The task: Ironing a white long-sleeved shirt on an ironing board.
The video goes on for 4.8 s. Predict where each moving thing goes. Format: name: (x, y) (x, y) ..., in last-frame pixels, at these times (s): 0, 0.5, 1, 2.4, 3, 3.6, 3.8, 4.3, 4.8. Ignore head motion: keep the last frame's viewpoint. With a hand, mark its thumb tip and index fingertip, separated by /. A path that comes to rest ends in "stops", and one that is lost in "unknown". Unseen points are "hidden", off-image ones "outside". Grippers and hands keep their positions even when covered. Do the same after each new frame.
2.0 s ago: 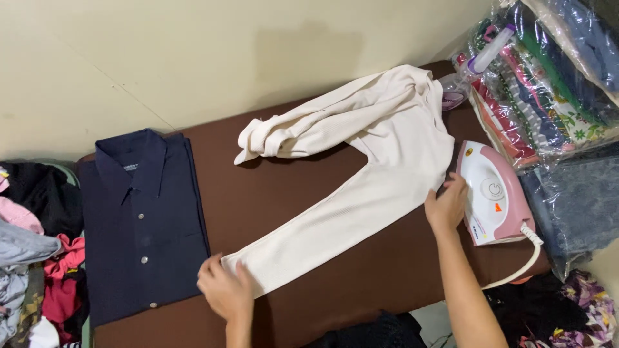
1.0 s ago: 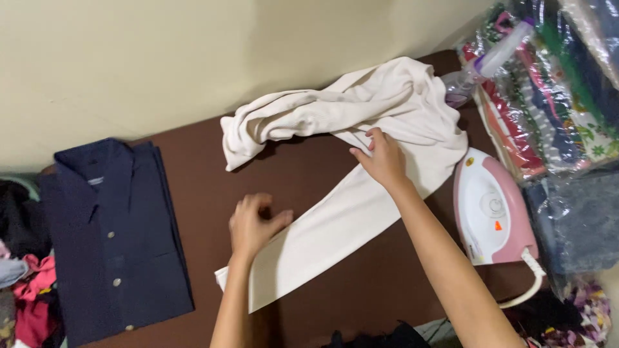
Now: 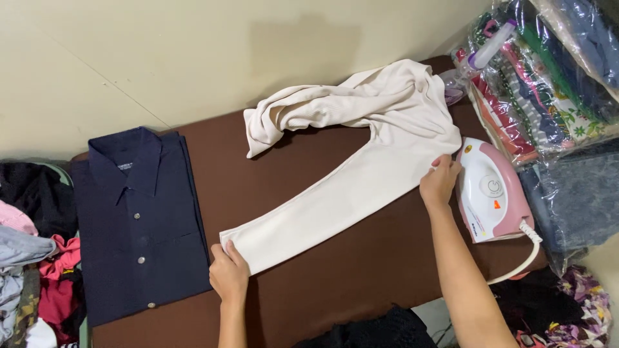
white long-sleeved shirt: (387, 140) (383, 127) stops
pink and white iron: (491, 191) (491, 191) (491, 191) (491, 191) (491, 191) (486, 177) (496, 180) (425, 184) (406, 191)
clear spray bottle with purple nozzle: (471, 65) (471, 65) (478, 68) (436, 268) (498, 82) (489, 84) stops
left hand: (229, 242)/(228, 251) (280, 229)/(256, 214) (312, 227)/(281, 209) (305, 229)/(282, 211) (307, 226)/(280, 208) (308, 224)/(280, 207) (310, 224)/(281, 207) (317, 227)/(282, 209) (315, 227)/(281, 209)
right hand: (431, 171)/(436, 162) (419, 159)/(432, 150) (478, 59)/(526, 49) (419, 241)/(419, 239) (501, 69)/(550, 48) (483, 165)/(510, 159) (505, 163)/(516, 172) (412, 164)/(427, 163) (399, 176)/(411, 169)

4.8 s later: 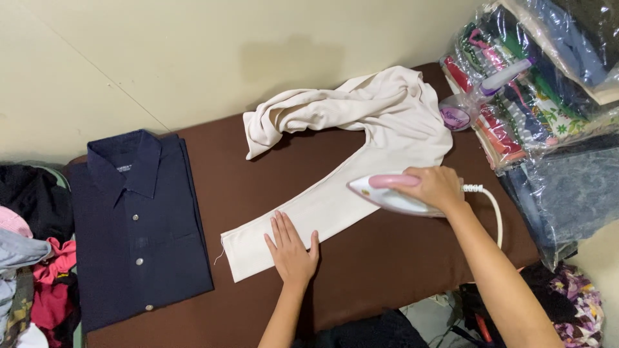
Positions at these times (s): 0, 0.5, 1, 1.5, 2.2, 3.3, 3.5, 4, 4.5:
pink and white iron: (401, 193) (385, 188) (361, 209) (327, 216) (293, 229) (263, 239) (263, 239) (268, 252) (272, 250)
left hand: (314, 232)/(281, 215) (314, 233)/(281, 216) (308, 232)/(278, 216) (275, 254)/(240, 243) (269, 259)/(237, 250) (269, 265)/(234, 256) (265, 266)/(233, 259) (233, 281)/(221, 270) (232, 282)/(223, 270)
right hand: (394, 182)/(405, 175) (383, 171)/(393, 174) (352, 192)/(368, 194) (319, 200)/(338, 203) (284, 217)/(312, 211) (247, 244)/(275, 223) (246, 241)/(275, 223) (254, 266)/(282, 241) (253, 256)/(282, 244)

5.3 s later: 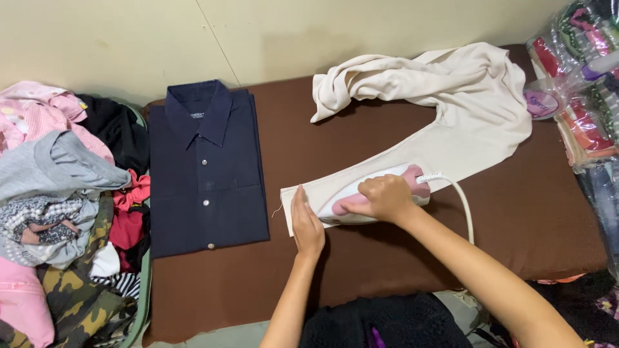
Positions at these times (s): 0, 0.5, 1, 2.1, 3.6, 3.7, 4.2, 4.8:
pink and white iron: (375, 196) (408, 177) (409, 173) (336, 185) (364, 194) (376, 190) (457, 177) (476, 168)
left hand: (307, 204)/(301, 187) (333, 206)/(313, 184) (333, 205)/(312, 183) (315, 236)/(286, 218) (296, 204)/(287, 185) (307, 200)/(298, 182) (330, 207)/(307, 185) (329, 208)/(307, 185)
right hand: (345, 201)/(373, 194) (378, 173)/(401, 173) (381, 164)/(403, 168) (301, 183)/(328, 179) (329, 200)/(360, 193) (342, 195)/(372, 190) (435, 159)/(455, 158) (462, 138)/(481, 153)

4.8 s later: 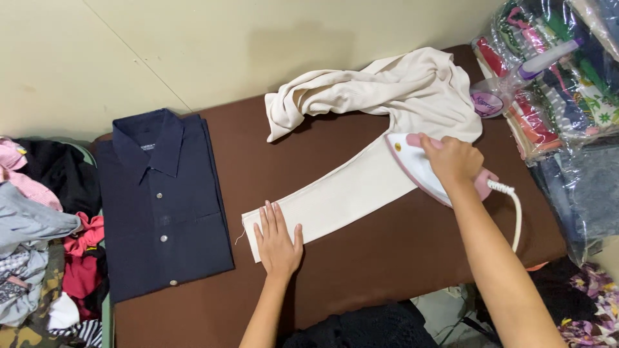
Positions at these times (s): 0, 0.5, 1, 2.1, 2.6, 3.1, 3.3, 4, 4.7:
white long-sleeved shirt: (403, 120) (403, 120) (403, 120) (403, 120) (403, 120) (403, 121) (403, 123) (259, 179) (276, 184)
pink and white iron: (437, 168) (427, 164) (413, 171) (375, 189) (461, 178) (518, 203) stops
left hand: (298, 225)/(273, 204) (298, 225)/(274, 204) (299, 225)/(274, 204) (298, 224)/(273, 203) (290, 224)/(261, 210) (277, 228)/(255, 231) (270, 227)/(263, 226) (134, 184)/(78, 181) (248, 231)/(257, 234)
right hand: (421, 140)/(442, 152) (403, 142)/(426, 150) (385, 161)/(404, 157) (346, 193)/(367, 185) (444, 150)/(464, 157) (516, 167)/(541, 164) (448, 176)/(450, 159) (263, 207)/(256, 199) (433, 184)/(437, 180)

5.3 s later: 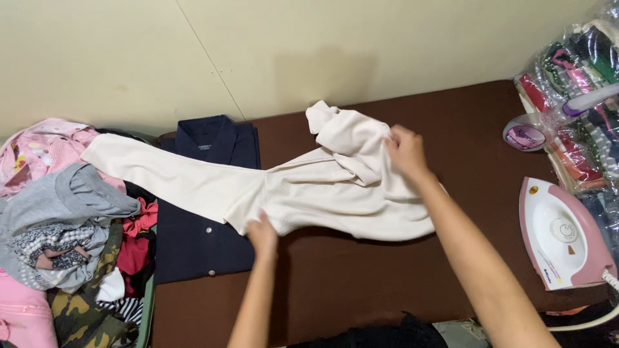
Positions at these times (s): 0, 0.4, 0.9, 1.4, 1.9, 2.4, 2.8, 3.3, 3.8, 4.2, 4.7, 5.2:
white long-sleeved shirt: (309, 189) (271, 169) (270, 178) (279, 205) (268, 102) (271, 178) (278, 190) stops
clear spray bottle with purple nozzle: (557, 116) (557, 116) (557, 116) (557, 116) (557, 116) (557, 116) (557, 116) (557, 116) (557, 116) (557, 116) (545, 118) (482, 180)
left hand: (262, 211)/(269, 224) (107, 185)/(114, 180) (265, 200)/(271, 206) (267, 249)/(269, 244) (198, 85)/(211, 71) (265, 223)/(260, 224) (279, 251)/(254, 255) (361, 226)/(344, 198) (372, 236)/(354, 199) (375, 231)/(353, 198) (444, 237)/(434, 203) (364, 242)/(340, 220)
right hand: (387, 137)/(390, 140) (447, 165)/(447, 164) (410, 184)/(419, 175) (456, 228)/(451, 226) (471, 75)/(474, 67) (466, 169)/(472, 170) (486, 181)/(504, 162) (476, 163)/(483, 158) (370, 205)/(372, 204) (452, 179)/(453, 175) (529, 114)/(592, 115) (474, 167)/(463, 158)

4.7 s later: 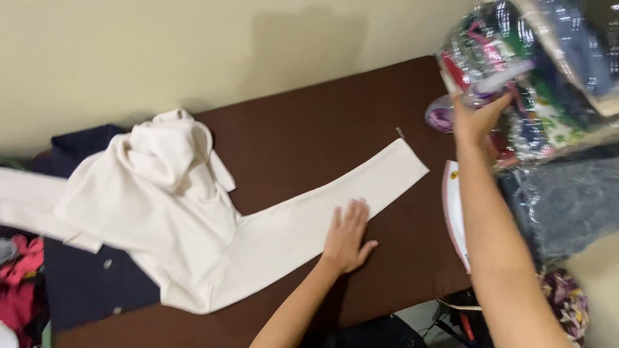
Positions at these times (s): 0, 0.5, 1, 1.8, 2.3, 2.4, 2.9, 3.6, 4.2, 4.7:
pink and white iron: (459, 213) (459, 213) (459, 213) (459, 213) (459, 213) (459, 213) (459, 213) (326, 234) (304, 239) (296, 246)
clear spray bottle with purple nozzle: (469, 97) (396, 187) (350, 306) (440, 278) (461, 178) (466, 133) (447, 90) stops
left hand: (377, 240)/(365, 204) (293, 259)/(265, 239) (234, 298)/(211, 286) (282, 249)/(260, 232) (284, 248)/(261, 232) (285, 249)/(261, 233) (288, 248)/(261, 232) (277, 263)/(252, 246) (283, 268)/(242, 253) (283, 269)/(242, 255)
right hand: (454, 93)/(513, 89) (391, 170)/(381, 159) (335, 298)/(339, 294) (430, 242)/(431, 224) (467, 144)/(472, 138) (475, 103)/(496, 91) (459, 123)/(483, 112) (309, 231)/(332, 219) (279, 233)/(301, 220) (267, 239)/(285, 218)

